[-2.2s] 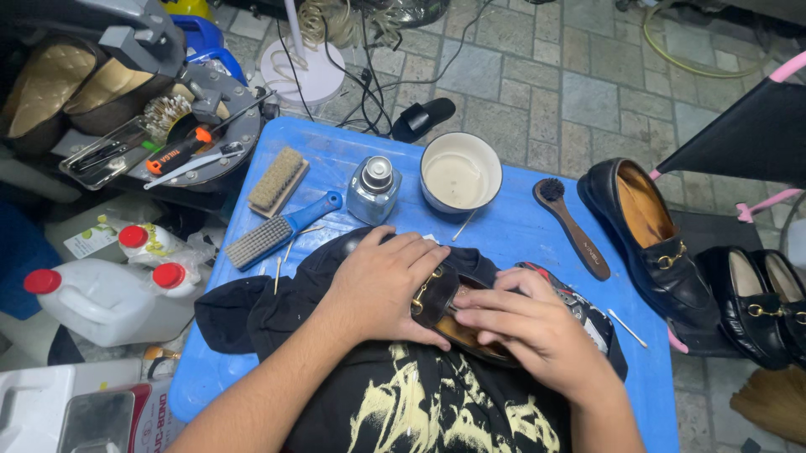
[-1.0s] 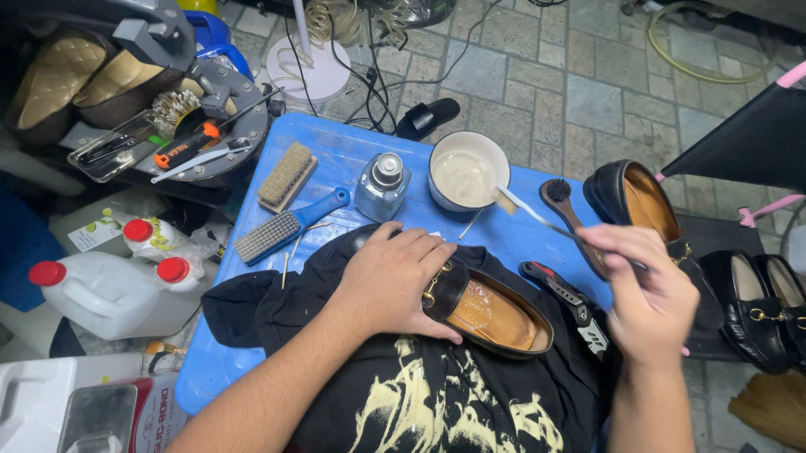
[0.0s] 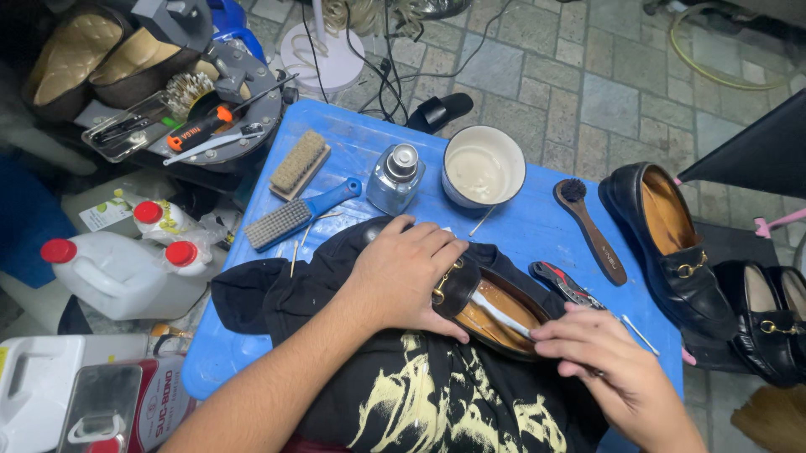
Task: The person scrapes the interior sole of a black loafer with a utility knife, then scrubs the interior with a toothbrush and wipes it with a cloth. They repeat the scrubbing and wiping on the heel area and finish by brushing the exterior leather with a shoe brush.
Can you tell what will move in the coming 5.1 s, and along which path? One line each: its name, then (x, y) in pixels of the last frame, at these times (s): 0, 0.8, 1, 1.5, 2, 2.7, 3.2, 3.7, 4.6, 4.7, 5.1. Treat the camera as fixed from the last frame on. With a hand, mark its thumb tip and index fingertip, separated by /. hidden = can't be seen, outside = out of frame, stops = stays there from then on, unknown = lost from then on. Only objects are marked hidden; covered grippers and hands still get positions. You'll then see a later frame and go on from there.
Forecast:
black loafer with gold buckle: (463, 292) (462, 296) (458, 297) (455, 326) (436, 335) (465, 354) (451, 356) (491, 339) (498, 329) stops
white toothbrush: (529, 333) (546, 310) (541, 338) (522, 339) (456, 359) (532, 205) (543, 202) (589, 264) (513, 289) (491, 293) (516, 294)
left hand: (463, 343)/(459, 242) (464, 346)/(459, 244) (455, 344)/(454, 248) (460, 370)/(431, 281) (453, 370)/(406, 271) (508, 402)/(426, 280) (483, 254)/(484, 237) (442, 227)/(435, 231) (409, 213)/(465, 238) (398, 206)/(470, 235) (401, 214)/(475, 233)
right hand: (572, 372)/(555, 350) (575, 334)/(563, 323) (584, 361)/(569, 349) (549, 374)/(541, 357) (485, 397)/(484, 375) (551, 226)/(550, 218) (557, 217)/(558, 210) (651, 300)/(642, 288) (537, 318)/(524, 305) (539, 319)/(523, 307) (550, 301)/(537, 297)

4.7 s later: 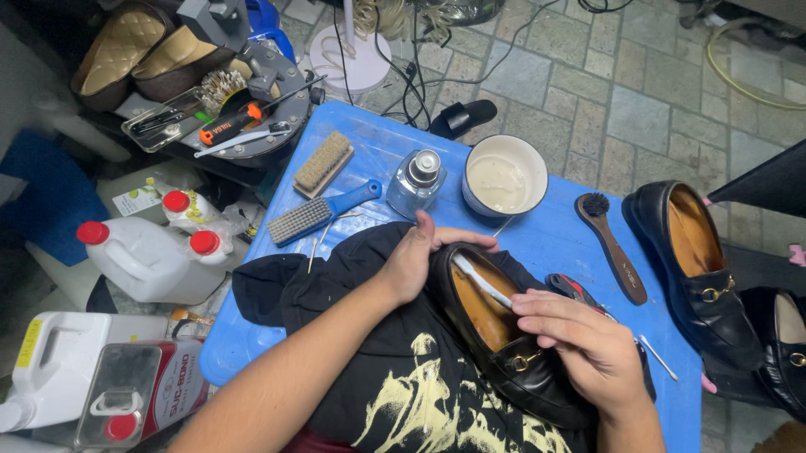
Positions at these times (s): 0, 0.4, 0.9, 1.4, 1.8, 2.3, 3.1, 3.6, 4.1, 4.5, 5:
black loafer with gold buckle: (509, 340) (514, 340) (517, 334) (523, 329) (523, 334) (522, 334) (517, 359) stops
white toothbrush: (509, 303) (534, 305) (527, 283) (517, 284) (525, 294) (527, 281) (540, 314) (517, 304) (536, 325) (551, 328) (554, 313)
left hand: (419, 211)/(490, 242) (422, 219)/(495, 241) (432, 221)/(492, 240) (433, 222)/(493, 236) (443, 227)/(493, 241) (477, 218)/(450, 258) (456, 263)/(479, 261) (454, 247)/(489, 260) (444, 240)/(486, 260) (439, 246)/(490, 259) (444, 254)/(489, 265)
right hand: (557, 333)/(542, 320) (570, 315)/(556, 310) (570, 300)/(563, 302) (562, 306)/(556, 313) (565, 308)/(560, 315) (566, 287)/(545, 288) (577, 316)/(556, 315) (558, 336)/(544, 327) (589, 328)/(576, 330) (592, 326)/(578, 331) (594, 321)/(584, 316)

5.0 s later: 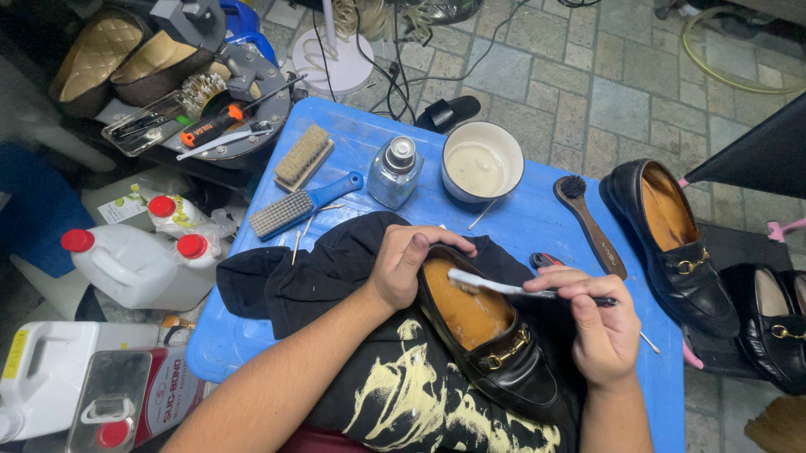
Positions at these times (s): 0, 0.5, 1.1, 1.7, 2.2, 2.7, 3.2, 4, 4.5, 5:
black loafer with gold buckle: (490, 333) (489, 336) (487, 337) (489, 338) (489, 334) (486, 334) (488, 334) (485, 331) (483, 343) (470, 344)
white toothbrush: (529, 291) (493, 287) (506, 309) (511, 295) (529, 297) (709, 285) (588, 293) stops
red and black utility knife: (548, 263) (548, 263) (548, 263) (548, 263) (548, 263) (548, 263) (577, 271) (553, 209) stops
left hand: (418, 236)/(467, 249) (418, 241)/(465, 253) (437, 240)/(462, 252) (435, 228)/(466, 248) (430, 226)/(464, 251) (412, 216)/(446, 250) (419, 214)/(457, 252) (408, 215)/(457, 253) (413, 218)/(464, 258) (423, 246)/(471, 252)
right hand: (569, 296)/(559, 293) (547, 307)/(540, 305) (559, 294)/(550, 292) (558, 296)/(557, 290) (571, 299)/(564, 293) (672, 338)/(671, 329) (567, 282)/(581, 259) (563, 336)/(587, 329) (578, 344)/(572, 308) (420, 370)/(435, 296)

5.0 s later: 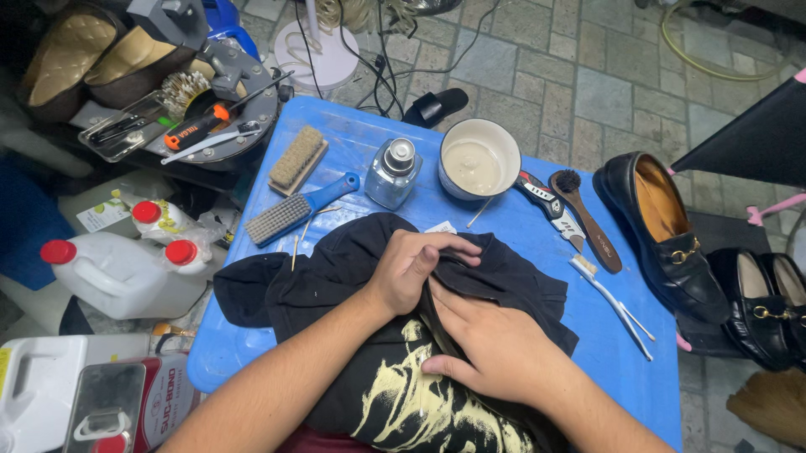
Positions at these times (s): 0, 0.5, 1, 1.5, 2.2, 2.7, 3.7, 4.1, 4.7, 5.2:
black loafer with gold buckle: (479, 342) (483, 339) (480, 333) (489, 346) (466, 356) (449, 335) (437, 305) stops
black T-shirt with yellow print: (409, 337) (413, 337) (412, 336) (411, 337) (394, 340) (418, 351) (399, 343) stops
left hand: (430, 247)/(473, 249) (439, 235)/(473, 250) (446, 228)/(469, 246) (454, 234)/(470, 249) (500, 261)/(490, 238) (403, 397)/(457, 285) (387, 342)/(448, 246) (391, 343)/(451, 247) (392, 340)/(452, 250) (395, 337)/(453, 251)
right hand: (427, 369)/(437, 294) (449, 372)/(451, 295) (448, 375)/(464, 307) (516, 359)/(510, 340) (537, 341)/(568, 319) (656, 310)/(665, 297) (446, 385)/(456, 301) (436, 380)/(457, 306) (422, 377)/(438, 315) (449, 366)/(448, 324)

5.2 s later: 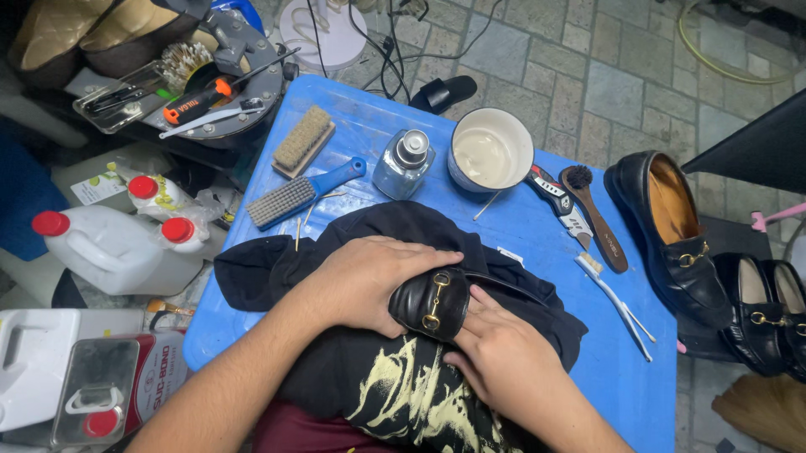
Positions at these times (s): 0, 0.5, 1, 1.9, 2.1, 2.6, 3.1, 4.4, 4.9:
black loafer with gold buckle: (445, 305) (445, 307) (448, 305) (459, 310) (458, 309) (453, 308) (455, 307) (469, 314) (466, 315)
black T-shirt with yellow print: (403, 340) (403, 345) (405, 342) (430, 344) (439, 342) (426, 337) (429, 339) (426, 323) (426, 323)
left hand: (397, 335)/(461, 251) (396, 336)/(460, 240) (402, 334)/(463, 244) (397, 336)/(461, 252) (399, 337)/(462, 254) (395, 335)/(456, 255) (397, 335)/(459, 254) (448, 379)/(433, 299) (450, 373)/(428, 291)
right hand: (450, 366)/(451, 324) (442, 377)/(469, 294) (453, 358)/(464, 328) (620, 353)/(636, 354) (495, 337)/(506, 310) (485, 357)/(492, 320) (488, 361)/(505, 330) (502, 341)/(494, 284) (482, 348)/(476, 306)

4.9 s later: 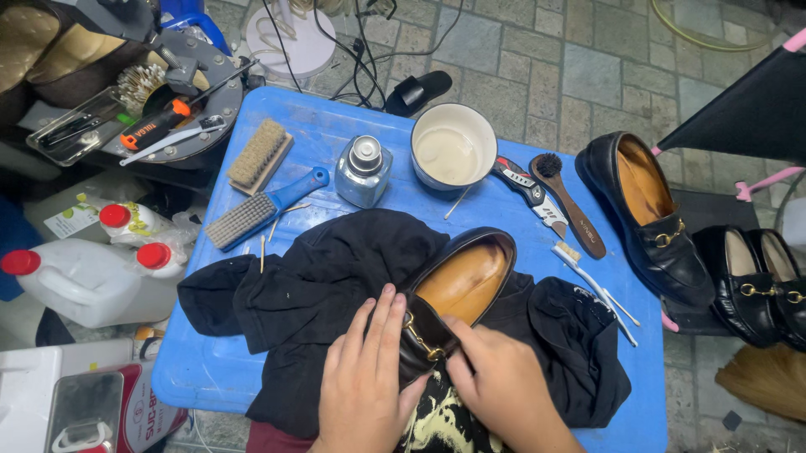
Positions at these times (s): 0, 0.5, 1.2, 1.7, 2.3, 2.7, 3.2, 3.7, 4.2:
black loafer with gold buckle: (438, 317) (474, 340) (491, 358) (480, 353) (480, 345) (483, 344) (479, 347) stops
left hand: (428, 377)/(395, 296) (486, 429)/(420, 300) (462, 262)/(464, 241) (458, 254)/(461, 229) (470, 242)/(481, 239) (474, 223)/(482, 236) (477, 232)/(484, 239) (481, 232)/(483, 235) (478, 230)/(479, 233)
right hand: (461, 348)/(452, 306) (552, 293)/(457, 265) (528, 276)/(445, 284) (522, 284)/(479, 254) (593, 325)/(615, 303) (621, 302)/(624, 298) (496, 305)/(473, 267) (499, 310)/(481, 276) (501, 325)/(475, 311)

